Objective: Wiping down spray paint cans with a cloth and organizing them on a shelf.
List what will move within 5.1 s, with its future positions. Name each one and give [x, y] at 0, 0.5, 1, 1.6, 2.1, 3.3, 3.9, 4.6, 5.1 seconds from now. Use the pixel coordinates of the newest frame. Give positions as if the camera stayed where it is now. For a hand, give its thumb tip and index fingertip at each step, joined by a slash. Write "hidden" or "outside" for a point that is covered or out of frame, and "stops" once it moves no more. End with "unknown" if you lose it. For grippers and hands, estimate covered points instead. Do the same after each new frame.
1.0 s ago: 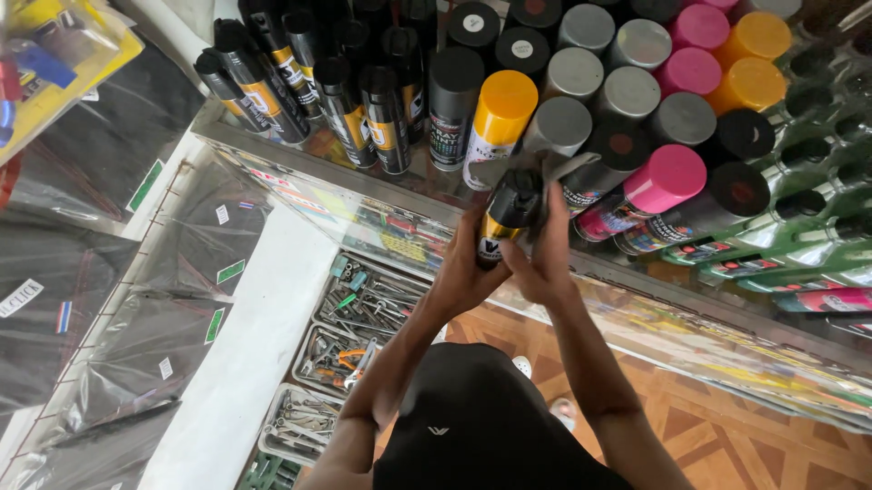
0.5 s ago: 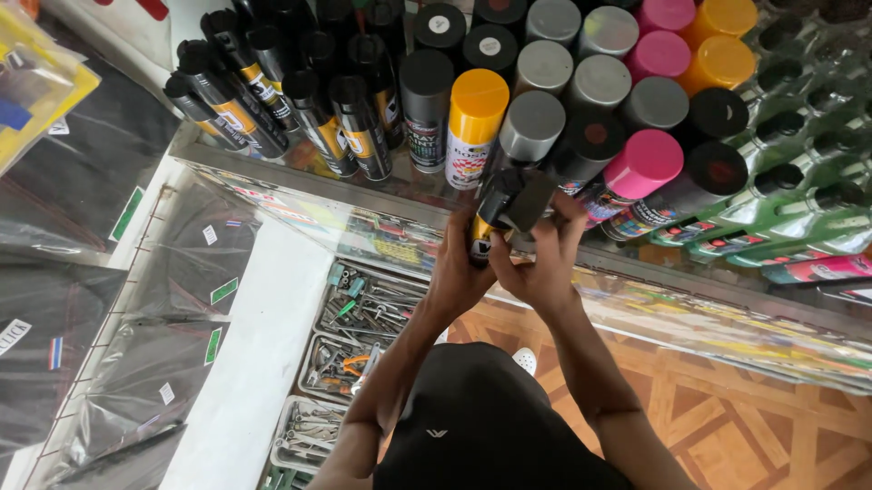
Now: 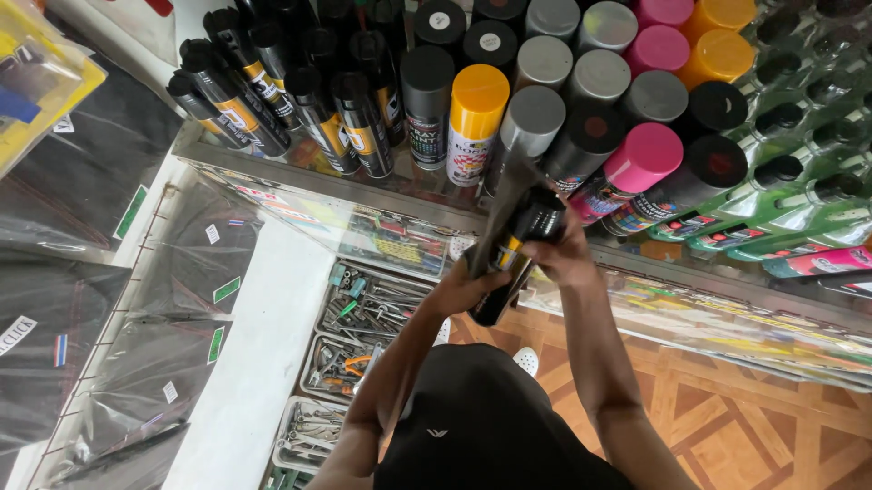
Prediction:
black spray can with yellow label: [515, 255] [503, 237] [496, 228] [505, 221] [534, 247] [538, 288] [530, 280] [511, 261] [536, 267]
dark gray cloth: [507, 197] [541, 193] [514, 184] [546, 204] [510, 210] [530, 221] [596, 236] [543, 267] [572, 265]
left hand: [505, 284]/[509, 254] [509, 278]/[500, 228] [510, 264]/[484, 214] [515, 254]/[490, 211] [533, 282]/[532, 241] [535, 314]/[549, 278] [538, 312]/[538, 267] [517, 288]/[518, 240] [532, 291]/[529, 240]
right hand: [522, 253]/[534, 199] [503, 243]/[541, 202] [500, 235]/[525, 192] [513, 233]/[540, 213] [523, 251]/[565, 175] [561, 288]/[573, 181] [547, 298]/[559, 274] [508, 342]/[525, 281] [551, 300]/[583, 248]

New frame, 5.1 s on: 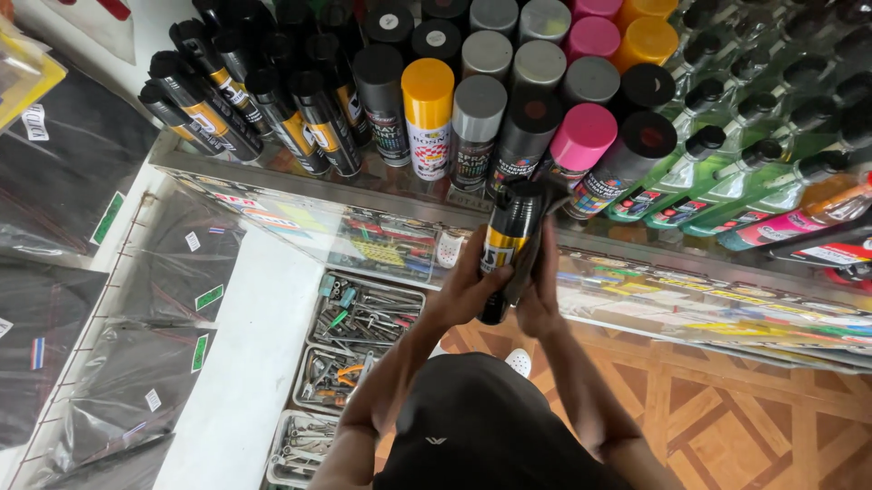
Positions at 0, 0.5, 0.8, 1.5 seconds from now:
black spray can with yellow label: [505, 246] [510, 271] [518, 274] [498, 252]
dark gray cloth: [535, 238] [526, 233] [551, 243] [510, 213]
left hand: [503, 269]/[499, 222] [511, 291]/[514, 252] [520, 303]/[521, 261] [504, 255]/[508, 218]
right hand: [518, 273]/[544, 222] [526, 248]/[548, 184] [536, 250]/[532, 204] [493, 260]/[505, 190]

